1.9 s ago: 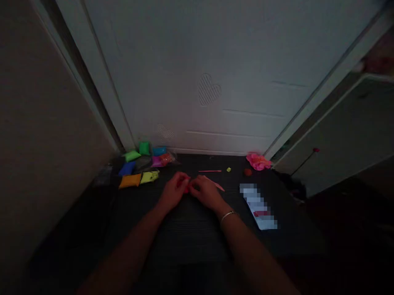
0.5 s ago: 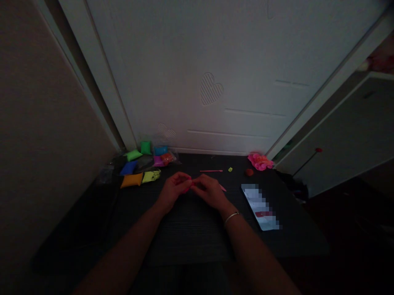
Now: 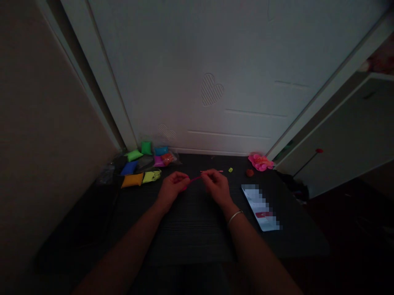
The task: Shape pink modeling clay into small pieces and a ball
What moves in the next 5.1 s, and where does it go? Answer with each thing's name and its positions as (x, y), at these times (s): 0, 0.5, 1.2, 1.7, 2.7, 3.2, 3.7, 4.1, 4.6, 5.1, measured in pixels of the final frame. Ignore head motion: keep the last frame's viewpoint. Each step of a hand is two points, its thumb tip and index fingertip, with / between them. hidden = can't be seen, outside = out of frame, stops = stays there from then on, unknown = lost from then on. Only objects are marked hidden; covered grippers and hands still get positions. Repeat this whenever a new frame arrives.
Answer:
large pink clay lump: (185, 183) (180, 186) (186, 185) (188, 188) (178, 187) (178, 187) (178, 187) (178, 187) (178, 187) hidden
small pink clay piece: (198, 178) (200, 172) (195, 176) (191, 177) (204, 172) (204, 172) (202, 173) (200, 174) (197, 174) (199, 177)
left hand: (191, 180)/(188, 178) (182, 177)/(181, 177) (191, 179)/(188, 178) (191, 178)/(187, 176) (169, 168)/(166, 164) (162, 166)/(159, 164) (175, 170)/(173, 168) (162, 165)/(157, 164) (180, 171)/(176, 164) (183, 172)/(184, 171)
right hand: (202, 176)/(201, 177) (205, 173)/(203, 172) (197, 180)/(195, 175) (194, 182)/(192, 178) (209, 169)/(207, 169) (208, 170)/(205, 168) (187, 190)/(178, 182) (188, 199)/(175, 190) (201, 175)/(195, 171) (201, 176)/(201, 175)

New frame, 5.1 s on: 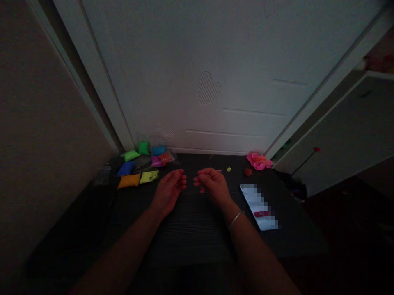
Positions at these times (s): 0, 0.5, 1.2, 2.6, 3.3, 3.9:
left hand: (180, 172)/(182, 171) (185, 177)/(183, 172) (182, 175)/(182, 172) (187, 178)/(186, 175) (187, 177)/(186, 174) (191, 179)/(190, 176)

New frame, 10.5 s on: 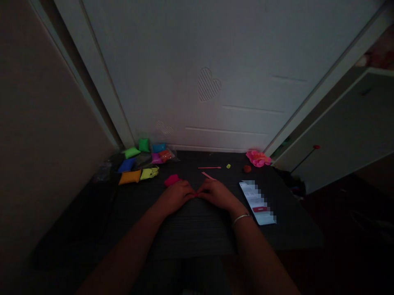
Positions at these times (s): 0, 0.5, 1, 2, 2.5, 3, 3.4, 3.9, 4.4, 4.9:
small pink clay piece: (196, 194) (196, 194) (194, 193) (195, 182) stops
left hand: (194, 197)/(195, 198) (195, 196)/(195, 197) (194, 193)/(194, 189) (196, 185)/(195, 182) (196, 184)/(195, 180) stops
right hand: (198, 196)/(196, 195) (198, 196)/(196, 196) (198, 194)/(195, 193) (197, 185)/(194, 183) (198, 183)/(195, 181) (197, 185)/(194, 177) (197, 184)/(194, 182) (196, 185)/(193, 183) stops

